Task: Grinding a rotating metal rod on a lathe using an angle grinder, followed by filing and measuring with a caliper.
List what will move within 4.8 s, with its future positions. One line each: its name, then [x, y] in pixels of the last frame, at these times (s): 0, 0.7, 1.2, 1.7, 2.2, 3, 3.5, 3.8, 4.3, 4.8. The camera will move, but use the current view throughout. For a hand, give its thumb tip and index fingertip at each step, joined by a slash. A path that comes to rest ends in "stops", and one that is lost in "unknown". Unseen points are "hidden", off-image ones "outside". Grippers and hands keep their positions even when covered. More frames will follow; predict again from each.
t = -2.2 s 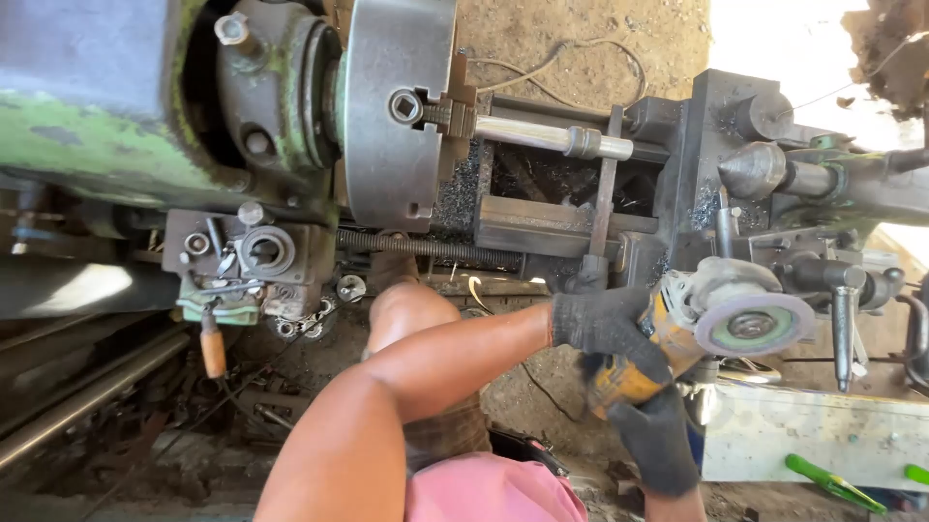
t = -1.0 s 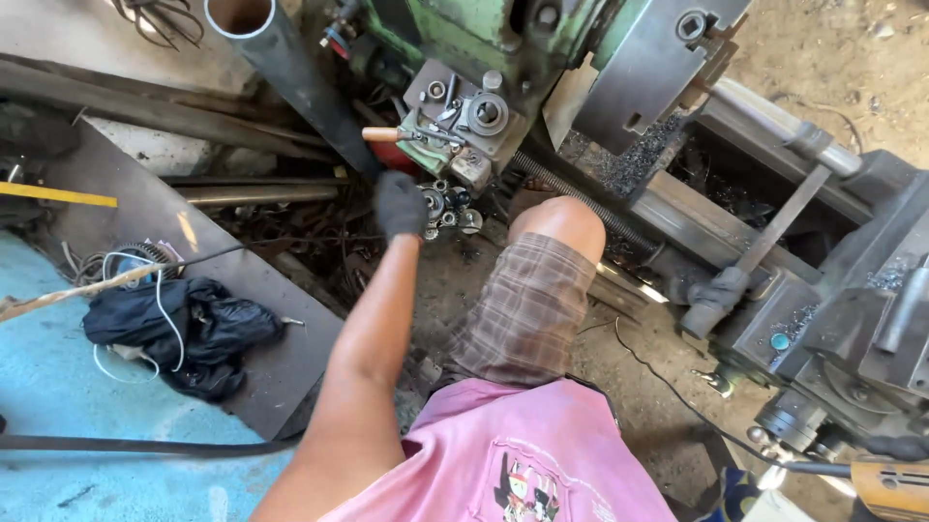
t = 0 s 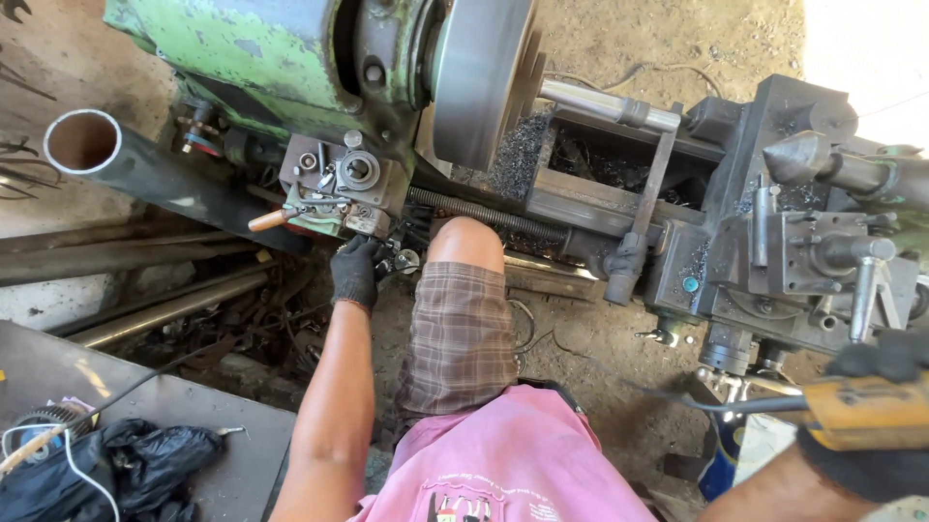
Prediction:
yellow angle grinder: [871, 412] [728, 280] [655, 221] [603, 257] [611, 254] [615, 181] [606, 177] [600, 170] [599, 171] [607, 176]
short metal sleeve: [634, 113] [634, 113] [634, 113] [634, 113] [657, 113] [664, 118] stops
left hand: [378, 244]/[366, 248] [667, 365]/[649, 324] [672, 266]/[658, 260] [620, 289]/[615, 283] [626, 286]/[622, 280] [639, 227]/[631, 210] [636, 215]/[624, 206] [631, 213]/[615, 206] [626, 218]/[619, 201] [630, 227]/[623, 207]
right hand: outside [745, 286]/[692, 273] [606, 261]/[631, 250] [678, 127]/[696, 102] [652, 122]/[660, 92] [611, 230]/[613, 230] [605, 219]/[598, 243] [597, 198]/[603, 222] [591, 205]/[601, 222] [601, 203]/[605, 222]

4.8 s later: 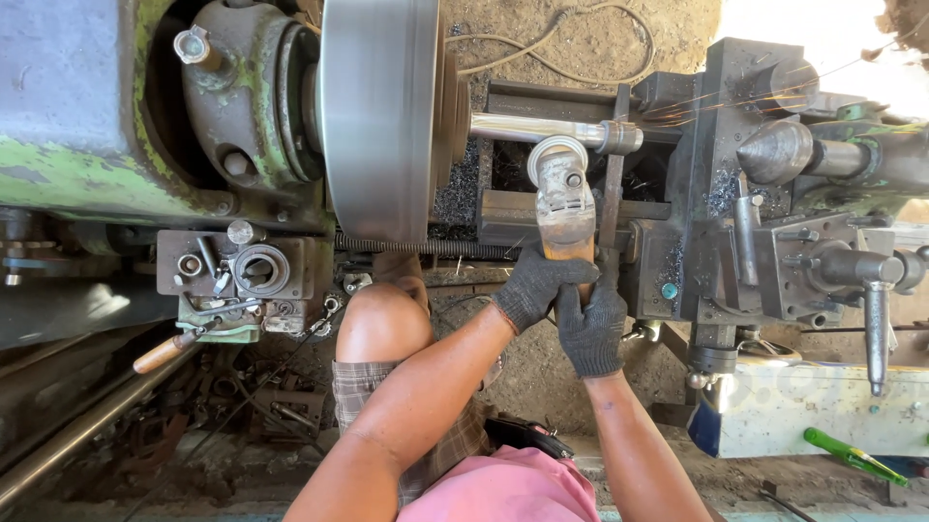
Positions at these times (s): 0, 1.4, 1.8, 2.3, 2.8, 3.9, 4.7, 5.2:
yellow angle grinder: [565, 218] [550, 211] [557, 212] [556, 212] [547, 207] [557, 208] [573, 204] [566, 202]
right hand: [567, 266]/[575, 283] [548, 267]/[566, 283] [559, 260]/[575, 271] [556, 264]/[575, 267] [548, 267]/[564, 272] [558, 263]/[580, 249] [573, 260]/[585, 260] [571, 263]/[580, 268]

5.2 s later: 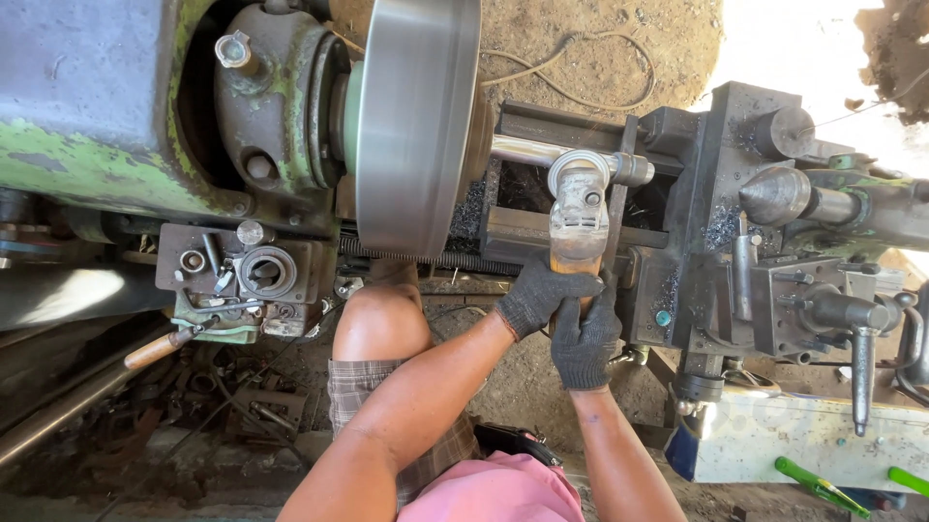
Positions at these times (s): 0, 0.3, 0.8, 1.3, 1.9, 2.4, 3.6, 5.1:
yellow angle grinder: [578, 228] [575, 229] [572, 228] [568, 228] [564, 228] [560, 227] [552, 225] [543, 224]
left hand: [602, 286]/[592, 260] [604, 283]/[593, 258] [599, 282]/[588, 260] [596, 280]/[587, 257] [591, 281]/[582, 257] [591, 278]/[579, 253] [589, 272]/[576, 251] [579, 272]/[570, 248]
right hand: [580, 288]/[588, 293] [579, 281]/[578, 299] [572, 286]/[584, 281] [574, 284]/[581, 281] [564, 280]/[563, 293] [560, 280]/[560, 300] [551, 276]/[556, 297] [547, 280]/[553, 300]

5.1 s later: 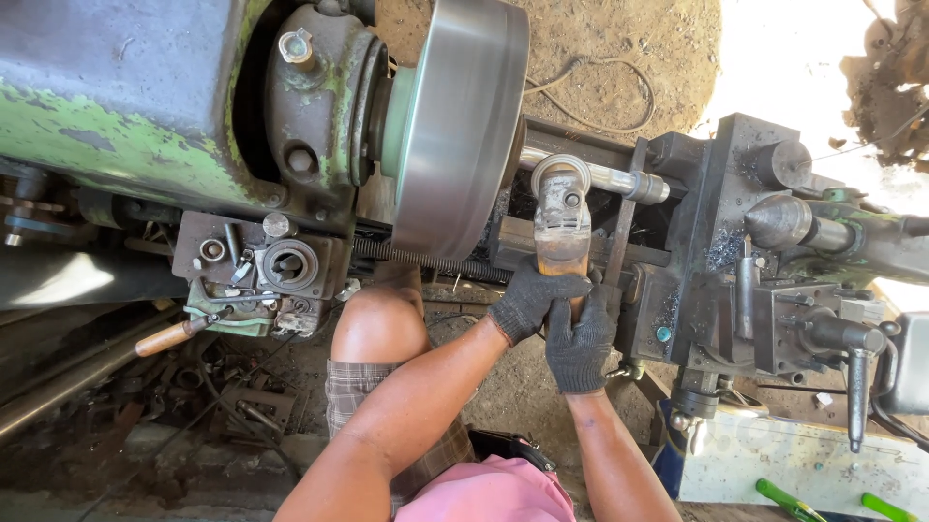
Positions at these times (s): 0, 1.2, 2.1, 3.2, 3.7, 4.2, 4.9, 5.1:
yellow angle grinder: [562, 233] [553, 229] [547, 227] [618, 245] [614, 243] stops
left hand: [594, 282]/[585, 259] [591, 276]/[583, 253] [590, 274]/[582, 253] [654, 295]/[639, 283] [651, 292]/[636, 280] stops
right hand: [565, 288]/[569, 308] [556, 286]/[562, 300] [548, 284]/[558, 301] [616, 310]/[621, 309] [615, 302]/[620, 306] [614, 307]/[617, 312] [607, 299]/[611, 311] [607, 297]/[612, 311]

